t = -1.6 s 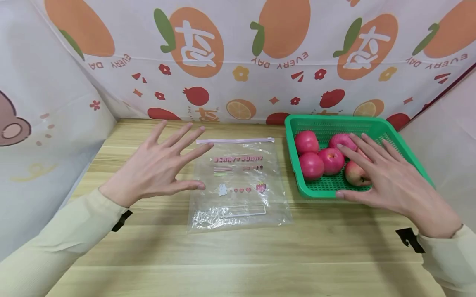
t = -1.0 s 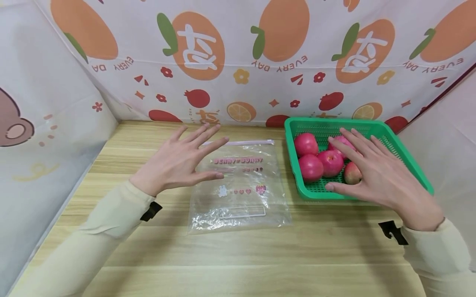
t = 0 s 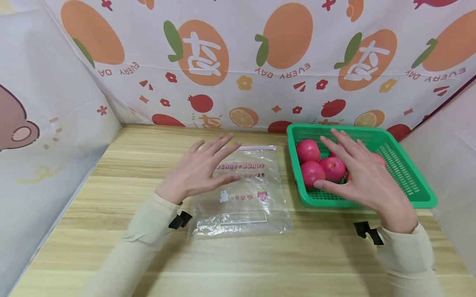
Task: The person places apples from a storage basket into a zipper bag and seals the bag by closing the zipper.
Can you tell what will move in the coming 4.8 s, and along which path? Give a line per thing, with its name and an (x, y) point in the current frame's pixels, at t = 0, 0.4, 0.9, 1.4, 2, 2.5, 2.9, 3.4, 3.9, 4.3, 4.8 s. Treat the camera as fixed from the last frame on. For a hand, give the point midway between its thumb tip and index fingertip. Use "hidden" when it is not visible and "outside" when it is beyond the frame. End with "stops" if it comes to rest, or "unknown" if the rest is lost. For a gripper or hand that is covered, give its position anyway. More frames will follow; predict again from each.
clear zipper bag: (240, 191) (240, 191) (240, 191) (240, 191) (244, 186) (240, 192) (238, 196) (236, 198) (236, 199) (233, 198) (227, 192)
left hand: (227, 160) (231, 168) (235, 184) (236, 206) (236, 211) (228, 215) (225, 215) (225, 218) (220, 216) (231, 207) (228, 212)
right hand: (308, 162) (293, 173) (287, 179) stops

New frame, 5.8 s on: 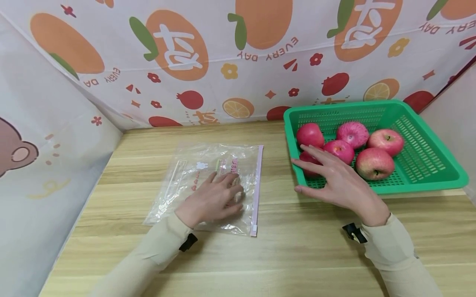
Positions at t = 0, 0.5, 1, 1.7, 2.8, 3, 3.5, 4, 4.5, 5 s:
clear zipper bag: (209, 187) (210, 187) (209, 186) (204, 183) (187, 176) (187, 176) (187, 175) (188, 176) (193, 179) (198, 184)
left hand: (229, 201) (247, 197) (247, 199) (235, 193) (208, 178) (209, 176) (209, 174) (210, 175) (212, 177) (214, 184)

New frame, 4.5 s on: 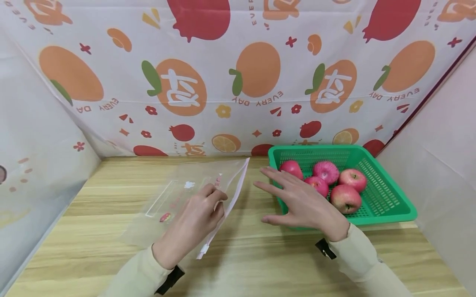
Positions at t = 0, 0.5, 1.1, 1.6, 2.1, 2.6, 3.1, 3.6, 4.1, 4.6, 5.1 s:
clear zipper bag: (189, 205) (195, 209) (197, 208) (200, 205) (198, 204) (204, 196) (201, 198) (205, 199) (200, 198) (198, 199) (197, 201)
left hand: (207, 203) (211, 210) (205, 199) (192, 186) (195, 190) (175, 175) (166, 175) (182, 181) (180, 180) stops
right hand: (246, 203) (238, 206) (239, 208) (243, 210) (241, 217) (242, 221) (250, 215) (242, 214) (257, 196) (276, 162) (274, 153)

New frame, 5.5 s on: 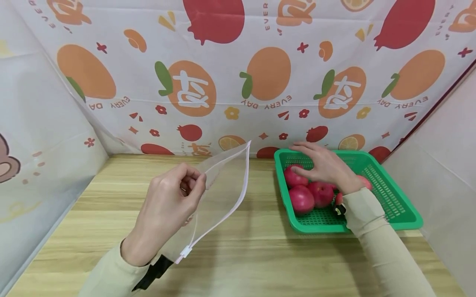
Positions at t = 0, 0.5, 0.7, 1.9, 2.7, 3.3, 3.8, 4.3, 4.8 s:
clear zipper bag: (206, 200) (205, 201) (204, 202) (208, 204) (212, 196) (218, 188) stops
red apple: (296, 177) (296, 177) (296, 177) (296, 176) (298, 178) (297, 177) (297, 171) (298, 162) (293, 153)
left hand: (188, 182) (188, 183) (188, 183) (192, 185) (198, 179) (208, 171) (213, 169) (218, 169) (218, 168)
right hand: (280, 160) (278, 165) (278, 167) (279, 175) (279, 176) (279, 177) (279, 171) (280, 162) (279, 155)

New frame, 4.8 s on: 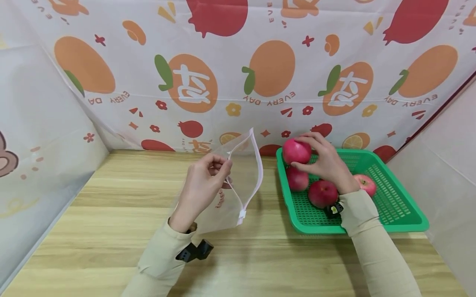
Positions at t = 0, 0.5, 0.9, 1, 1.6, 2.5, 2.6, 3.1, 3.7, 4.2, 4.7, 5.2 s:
clear zipper bag: (221, 188) (221, 188) (221, 188) (222, 189) (226, 189) (227, 194) (226, 195) (226, 196) (236, 197) (235, 198) stops
red apple: (297, 152) (287, 148) (282, 147) (280, 148) (276, 153) (267, 166) (267, 167) (266, 170) hidden hidden hidden hidden
left hand: (219, 166) (220, 167) (222, 168) (223, 169) (228, 169) (236, 170) (237, 170) (240, 170) (234, 168) (231, 167) stops
right hand: (282, 153) (276, 148) (272, 148) (271, 148) (267, 153) (257, 167) (256, 169) (254, 172) (261, 159) (271, 158) (269, 168) (270, 165)

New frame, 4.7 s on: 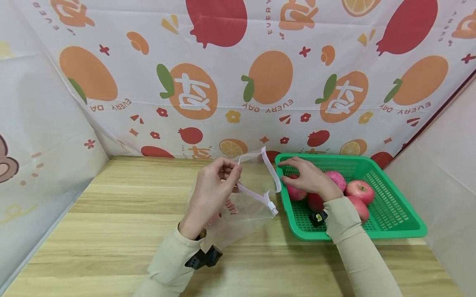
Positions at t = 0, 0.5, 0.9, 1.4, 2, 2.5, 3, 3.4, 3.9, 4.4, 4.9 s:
red apple: (297, 189) (297, 189) (296, 186) (296, 185) (295, 185) (295, 184) (294, 177) (294, 172) (292, 165) (292, 161) (293, 153)
right hand: (268, 173) (269, 171) (271, 171) (277, 179) (278, 184) (277, 184) (278, 177) (278, 172) (278, 164) (278, 161) (279, 152)

